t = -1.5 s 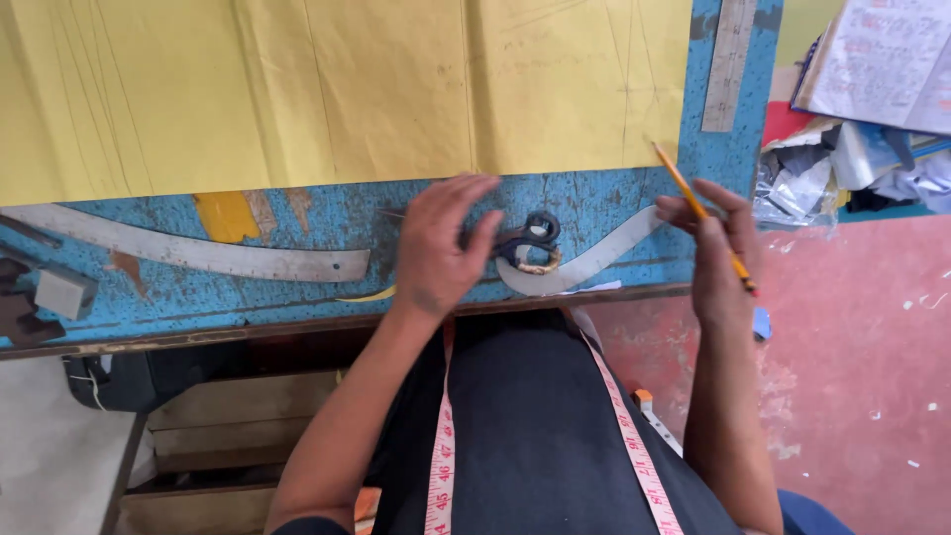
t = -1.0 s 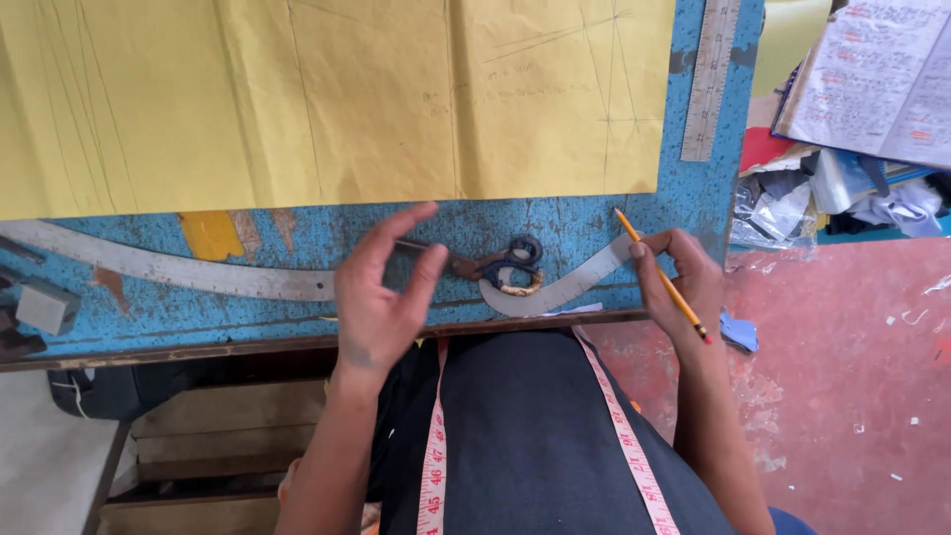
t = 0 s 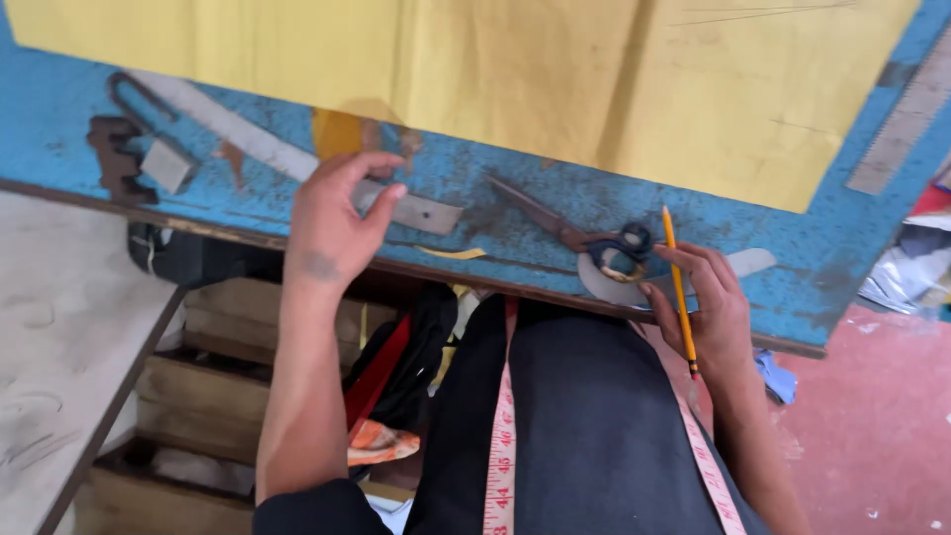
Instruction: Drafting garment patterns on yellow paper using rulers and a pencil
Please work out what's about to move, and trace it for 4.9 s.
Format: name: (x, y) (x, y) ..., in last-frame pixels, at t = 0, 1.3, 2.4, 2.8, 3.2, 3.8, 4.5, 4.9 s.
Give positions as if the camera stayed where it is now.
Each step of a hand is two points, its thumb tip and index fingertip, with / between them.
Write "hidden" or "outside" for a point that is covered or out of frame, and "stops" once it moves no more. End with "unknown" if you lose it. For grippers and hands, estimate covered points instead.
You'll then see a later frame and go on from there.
yellow pencil: (681, 293) (618, 262) outside outside outside outside outside outside
left hand: (402, 185)/(405, 160) (225, 146)/(161, 123) outside outside outside outside outside outside
right hand: (648, 280)/(661, 248) (587, 259)/(602, 228) outside outside outside outside outside outside

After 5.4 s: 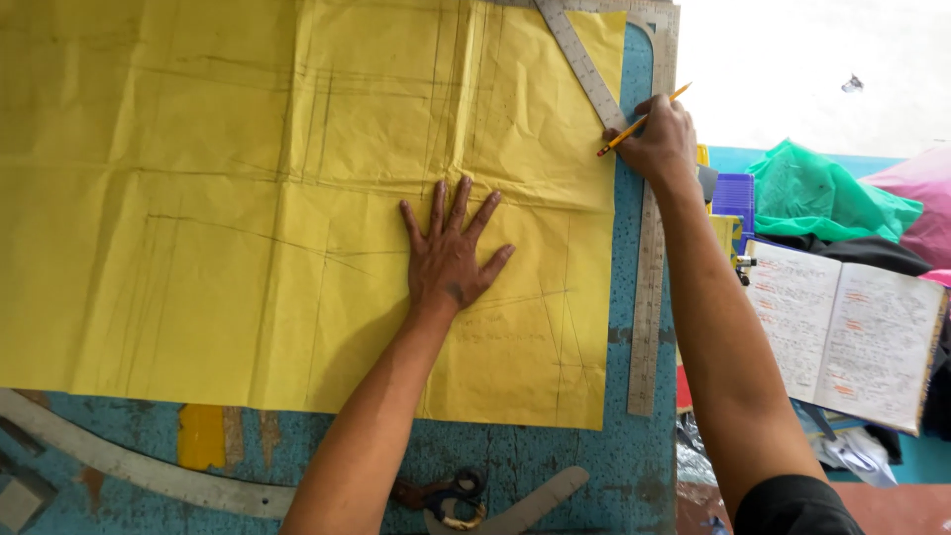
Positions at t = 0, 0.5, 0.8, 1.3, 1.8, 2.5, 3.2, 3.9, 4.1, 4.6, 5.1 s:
yellow pencil: (643, 119) (631, 141) (664, 215) outside (611, 528) (658, 502) (628, 428) stops
short straight metal ruler: (580, 62) (579, 73) (612, 190) (567, 430) (555, 416) (560, 414) (567, 410) (590, 410) stops
left hand: (512, 248)/(497, 192) (512, 250)/(498, 194) (508, 250)/(489, 196) (506, 300)/(497, 268) (554, 383)/(542, 324) (547, 377)/(538, 317) (553, 377)/(537, 317) (574, 374)/(563, 313) stops
right hand: (605, 135)/(636, 118) (601, 146)/(628, 138) (637, 190)/(652, 191) (616, 521)/(630, 521) (582, 519)/(595, 498) (643, 495)/(629, 436) (605, 404)/(602, 380) (609, 404)/(601, 374) (608, 403)/(601, 375) (609, 398)/(605, 387) (607, 397)/(603, 390)

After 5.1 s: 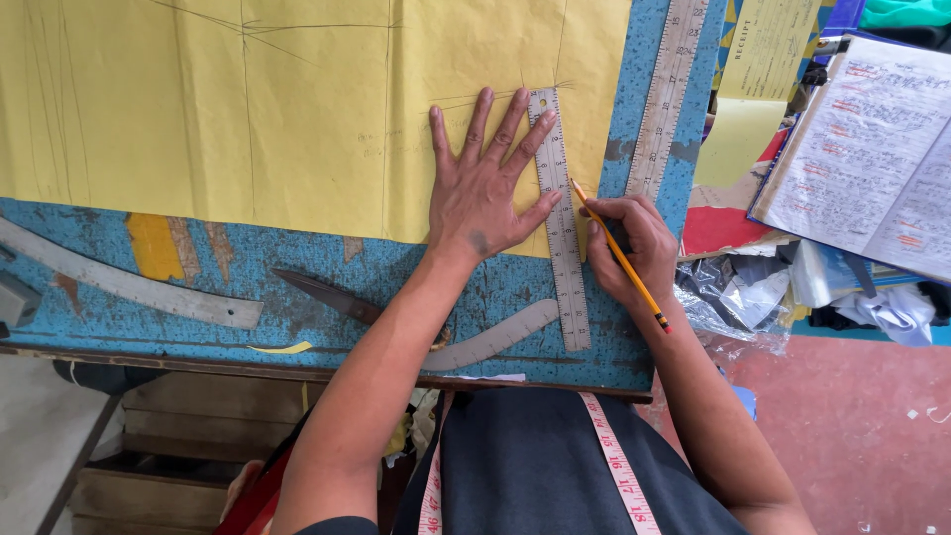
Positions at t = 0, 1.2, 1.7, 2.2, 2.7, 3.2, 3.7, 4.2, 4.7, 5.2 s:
yellow pencil: (620, 256) (616, 254) (615, 254) (615, 256) (627, 246) (622, 289) (582, 325) (576, 320) (567, 360) (626, 362)
short straight metal ruler: (560, 220) (554, 221) (551, 235) (551, 232) (552, 231) (545, 235) (453, 211) (447, 217) (376, 196) (338, 201)
hook-shaped French curve ruler: (493, 340) (493, 340) (493, 340) (493, 340) (493, 340) (493, 340) (493, 340) (493, 340) (501, 347) (544, 300)
left hand: (561, 192)/(552, 112) (560, 192)/(549, 111) (558, 192)/(550, 111) (559, 193)/(550, 113) (560, 193)/(550, 112) (552, 188)/(544, 108) (493, 170)/(485, 118) (494, 181)/(487, 126) (426, 168)/(398, 108) (484, 249)/(458, 208)
right hand: (595, 219)/(592, 211) (592, 219)/(585, 212) (587, 218)/(587, 214) (588, 218)/(588, 216) (594, 212)/(593, 213) (596, 244)/(592, 238) (556, 292)/(547, 276) (550, 291)/(538, 282) (533, 354)/(545, 324) (607, 348)/(624, 330)

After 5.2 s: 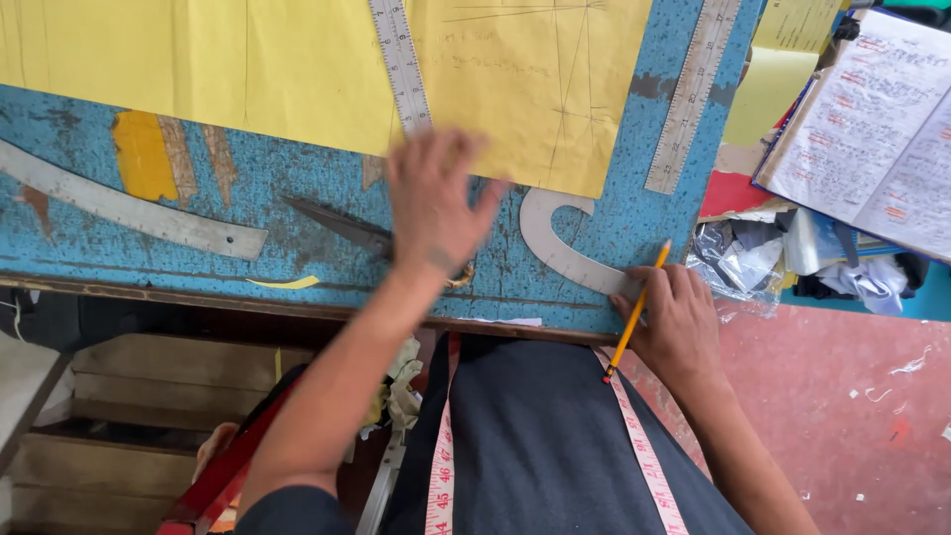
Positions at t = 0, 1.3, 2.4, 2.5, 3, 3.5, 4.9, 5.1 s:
yellow pencil: (637, 311) (630, 192) (626, 184) (626, 185) (628, 184) (627, 184) (581, 98) (573, 99)
hook-shaped French curve ruler: (553, 253) (555, 178) (556, 177) (556, 177) (555, 178) (556, 176) (556, 193) (554, 195)
left hand: (511, 180)/(487, 136) (568, 244)/(564, 178) (565, 236)/(559, 189) stops
right hand: (618, 297)/(637, 279) (608, 171)/(611, 151) (612, 158)/(605, 149) (612, 159)/(606, 149) (612, 158)/(605, 150) (611, 159)/(604, 150) (535, 152)/(553, 176) (534, 156)/(559, 178)

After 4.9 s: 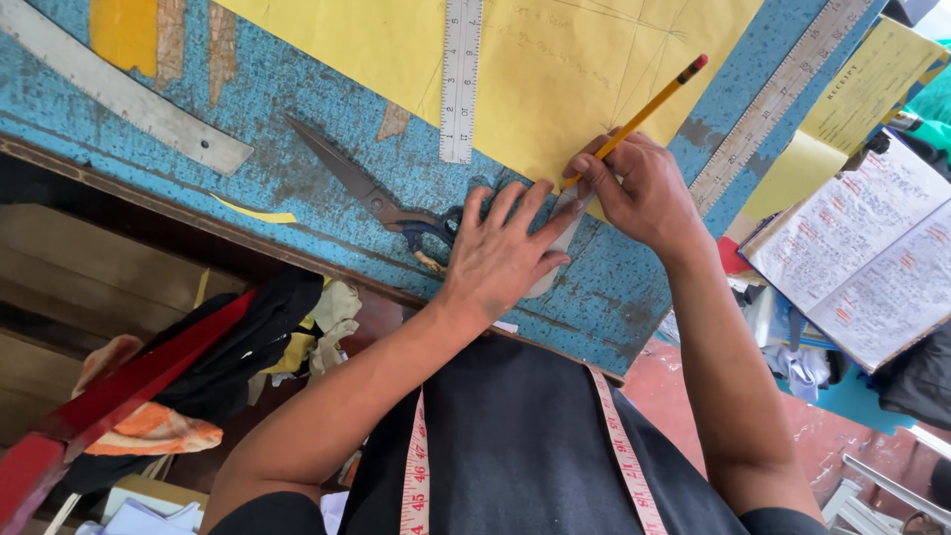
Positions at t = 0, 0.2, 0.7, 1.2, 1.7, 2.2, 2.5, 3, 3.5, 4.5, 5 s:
yellow pencil: (636, 120) (627, 118) (711, 96) (712, 147) (618, 241) (401, 242) (455, 270) (488, 307) (454, 266) (437, 221) (435, 222)
short straight metal ruler: (461, 67) (461, 67) (461, 67) (461, 67) outside outside (484, 53) (486, 85) stops
hook-shaped French curve ruler: (569, 205) (567, 207) (574, 193) (569, 190) (580, 221) (592, 218) stops
dark-handled tailor's scissors: (385, 210) (385, 210) (385, 210) (385, 210) (385, 210) (389, 212) (465, 244) (477, 263) (476, 253) stops
left hand: (568, 257)/(577, 205) (571, 257)/(581, 202) (567, 257)/(577, 204) (567, 254)/(576, 204) (494, 108)/(443, 56) (408, 75)/(396, 16) (403, 77)/(421, 61) (406, 108)/(429, 87) (410, 121)/(430, 102) stops
right hand: (572, 159)/(580, 189) (568, 162)/(584, 193) (625, 122)/(632, 140) (671, 128)/(671, 138) (599, 209)/(618, 187) (379, 227)/(395, 192) (454, 261)/(468, 232) (479, 281)/(497, 251) (447, 230)/(464, 194) (432, 190)/(438, 155) (432, 188)/(438, 152)

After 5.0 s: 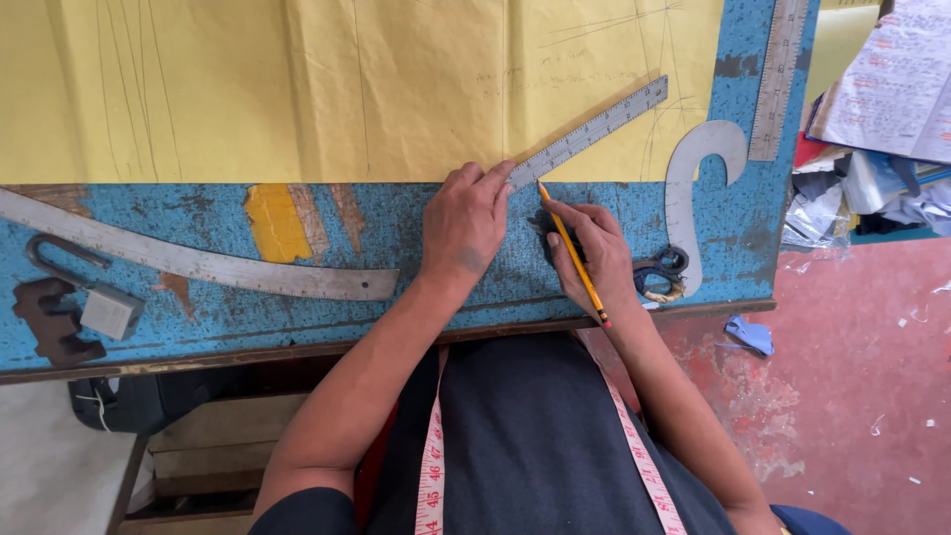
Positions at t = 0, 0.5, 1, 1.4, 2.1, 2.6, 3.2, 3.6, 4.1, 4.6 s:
yellow pencil: (574, 254) (573, 250) (598, 269) (623, 274) (663, 186) (664, 184) (709, 234) (682, 228) (635, 203) (628, 191)
short straight metal ruler: (584, 135) (584, 137) (580, 131) (567, 134) (568, 136) (569, 136) (456, 192) (496, 178) (563, 111) (562, 107)
left hand: (508, 189)/(513, 167) (506, 187)/(512, 165) (504, 187)/(509, 161) (493, 184)/(502, 159) (490, 180)/(499, 155) (493, 178)/(499, 155) (374, 226)/(381, 210) (400, 202)/(411, 193) (474, 127)/(486, 116) (473, 125)/(484, 114)
right hand: (557, 230)/(549, 200) (558, 227)/(550, 201) (576, 229)/(558, 218) (609, 246)/(605, 225) (656, 165)/(668, 132) (665, 158)/(669, 129) (689, 221)/(691, 199) (675, 210)/(679, 179) (623, 184)/(626, 149) (621, 175)/(617, 144)

